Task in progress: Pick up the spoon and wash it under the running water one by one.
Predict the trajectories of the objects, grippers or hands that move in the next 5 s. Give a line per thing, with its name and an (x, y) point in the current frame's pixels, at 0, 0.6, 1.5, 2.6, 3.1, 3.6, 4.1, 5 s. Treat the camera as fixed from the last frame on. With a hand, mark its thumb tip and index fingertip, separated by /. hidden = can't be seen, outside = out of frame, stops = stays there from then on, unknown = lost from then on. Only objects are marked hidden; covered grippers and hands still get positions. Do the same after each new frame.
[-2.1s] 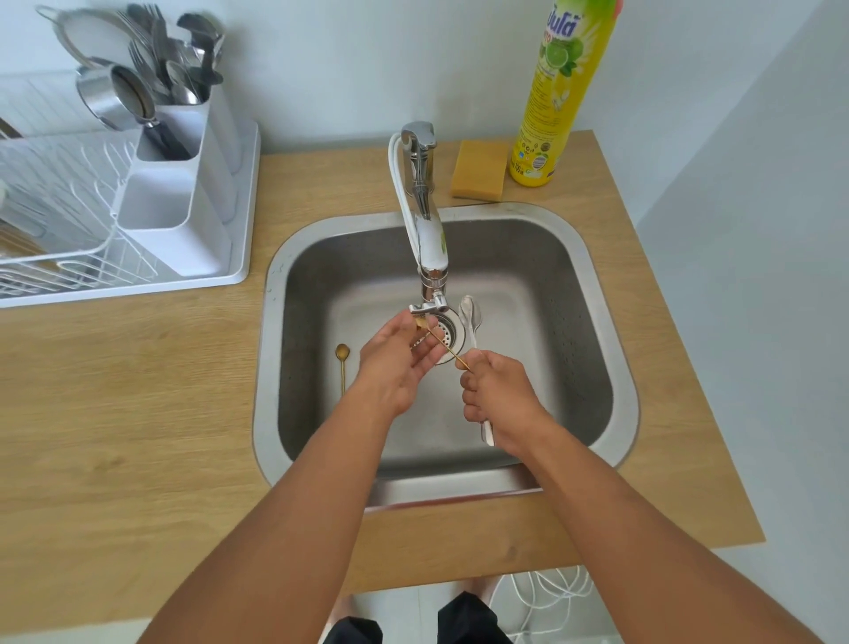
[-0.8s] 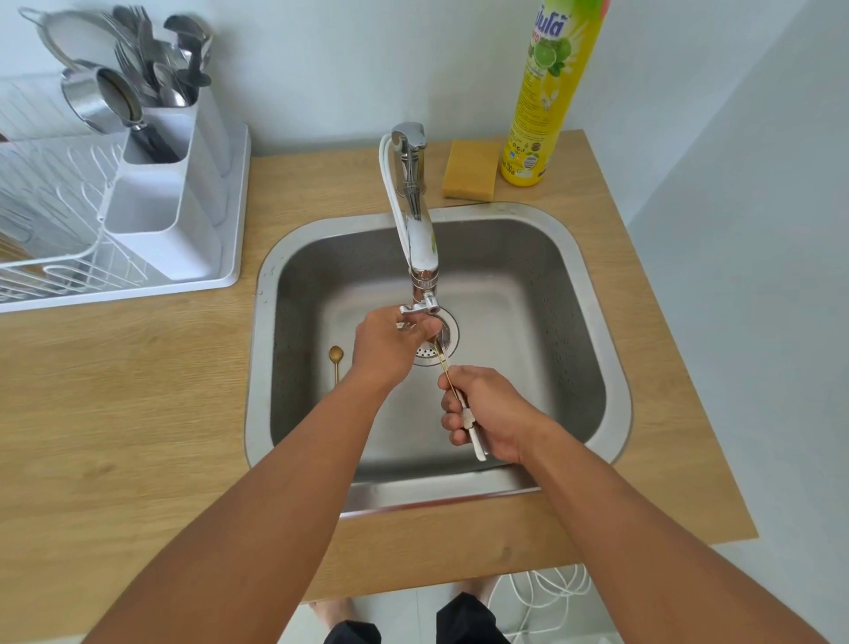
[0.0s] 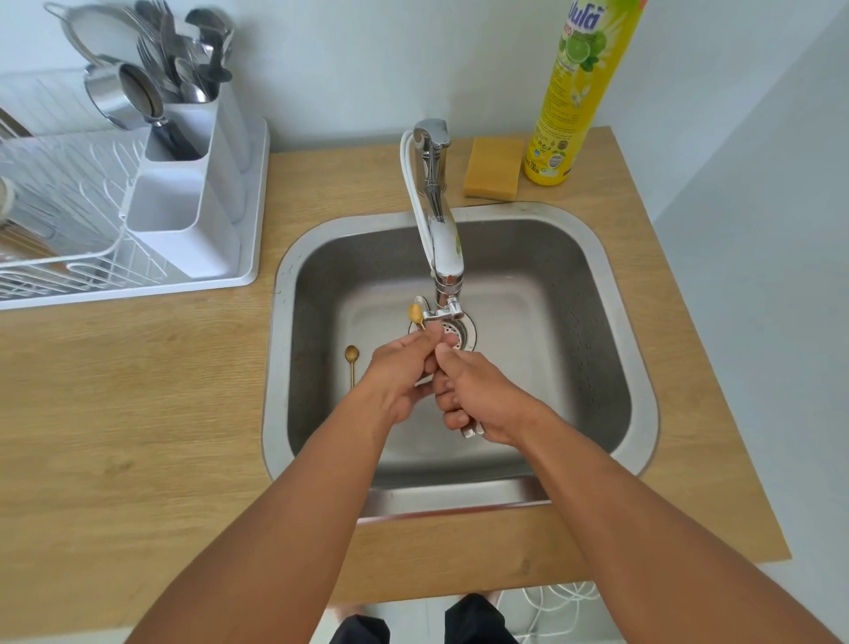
bunch of silver and gold spoons: (442, 361) (435, 338) (499, 359) (515, 359) (510, 357) (497, 366) (510, 360) (505, 360)
small gold spoon: (352, 376) (352, 394) (478, 372) (490, 363) (482, 356) (468, 367) (477, 365) (470, 363)
left hand: (445, 327)/(457, 342) (363, 373)/(354, 356) (452, 346)/(454, 340) (438, 339)/(451, 343) (441, 325)/(451, 332) (407, 326)/(441, 336) (431, 330)/(449, 327) (402, 324)/(437, 322)
right hand: (439, 340)/(431, 368) (429, 330)/(428, 343) (496, 341)/(477, 371) (501, 358)/(498, 377) (495, 356)/(492, 373) (483, 373)/(477, 385) (494, 371)/(494, 378) (490, 364)/(494, 384)

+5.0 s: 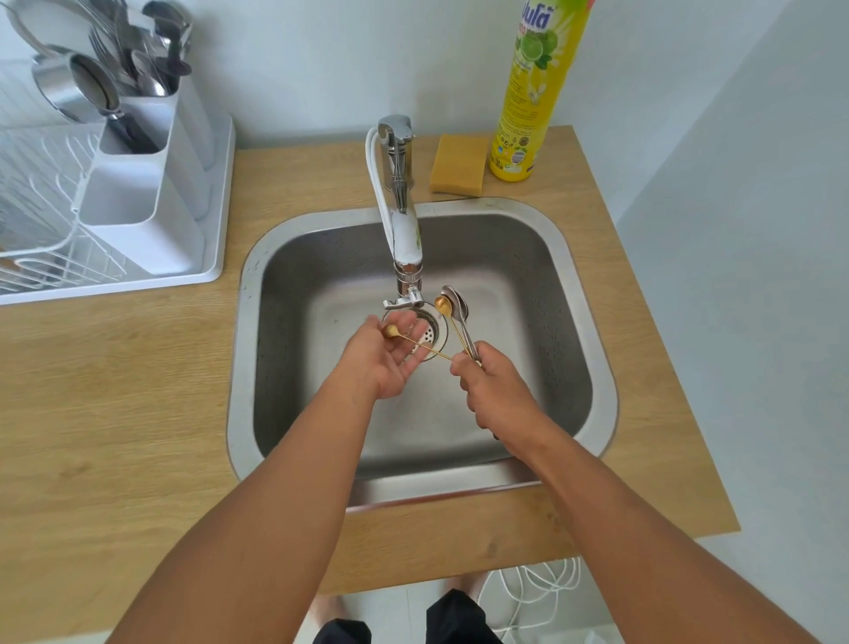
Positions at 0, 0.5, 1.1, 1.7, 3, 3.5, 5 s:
bunch of silver and gold spoons: (471, 351) (452, 353) (437, 343) (434, 368) (424, 375) (423, 359) (405, 342)
small gold spoon: (424, 347) (423, 352) (398, 328) (411, 331) hidden hidden hidden
left hand: (371, 318)/(405, 315) (404, 321)/(410, 332) (426, 329)/(431, 341) (422, 327)/(417, 344) (410, 328)/(406, 318) (406, 313)/(414, 303) (368, 339)/(377, 367)
right hand: (457, 355)/(461, 374) (441, 350)/(444, 379) (431, 342)/(423, 362) (430, 347)/(412, 363) (421, 348)/(409, 380) (411, 347)/(401, 358) (406, 324)/(389, 340)

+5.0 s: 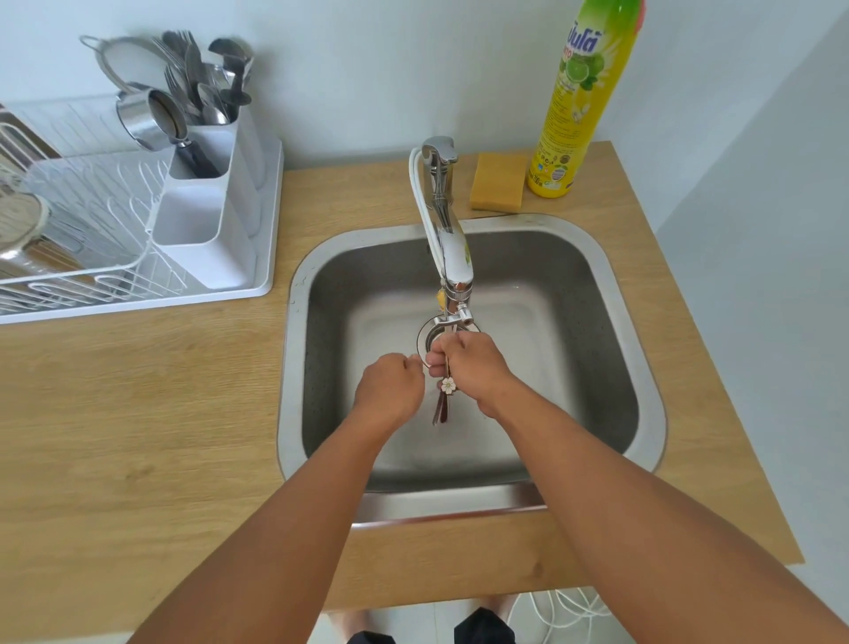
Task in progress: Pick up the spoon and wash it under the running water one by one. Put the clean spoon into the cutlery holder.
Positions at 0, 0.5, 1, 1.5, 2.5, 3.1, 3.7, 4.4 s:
bunch of silver and gold spoons: (446, 356) (466, 385) (438, 401) (348, 374) (152, 141) (114, 110) (142, 169) (185, 186)
left hand: (410, 352)/(417, 380) (455, 368)/(469, 373) (420, 372)/(434, 377) (338, 343)/(339, 337) (178, 264)/(185, 243) (108, 157)/(134, 140) (123, 187)/(155, 177) (165, 210)/(187, 197)
right hand: (446, 339)/(430, 354) (460, 373)/(446, 377) (427, 394)/(418, 405) (343, 358)/(344, 395) (160, 154)/(185, 189) (104, 97)/(142, 133) (147, 177)/(166, 194) (187, 201)/(227, 206)

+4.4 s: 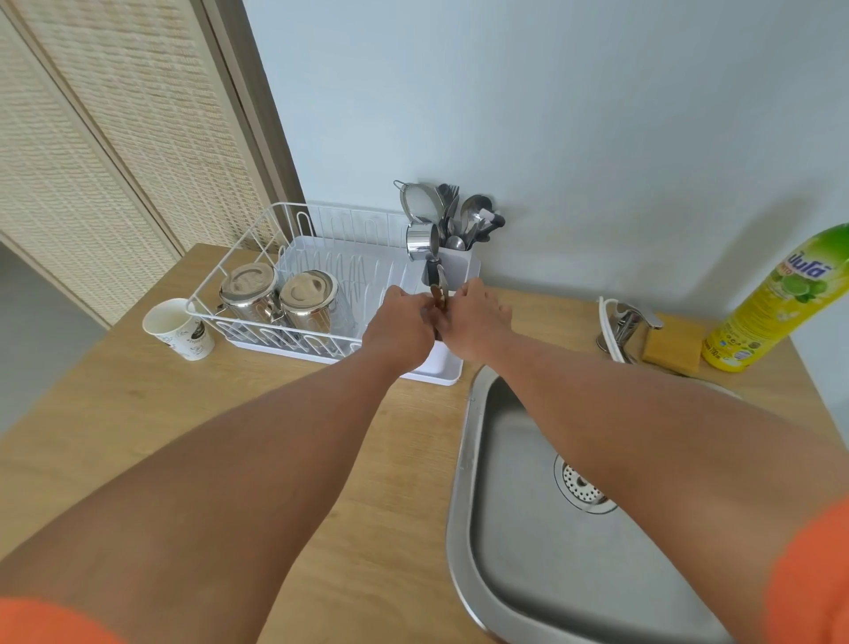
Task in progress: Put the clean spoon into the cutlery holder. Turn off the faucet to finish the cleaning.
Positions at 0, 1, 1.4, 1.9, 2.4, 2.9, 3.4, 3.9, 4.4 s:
bunch of silver and gold spoons: (438, 295) (453, 307) stops
left hand: (424, 311)/(436, 303) (423, 325)/(427, 305) (433, 369)/(436, 340) (457, 447)/(457, 422) (452, 481)/(445, 435) stops
right hand: (434, 305)/(449, 311) (455, 310)/(467, 310) (485, 354)/(484, 371) (534, 448)/(537, 458) (593, 523)/(596, 517) (679, 429)/(688, 429) (690, 339)/(675, 316) (673, 348)/(648, 305) (672, 367)/(647, 318)

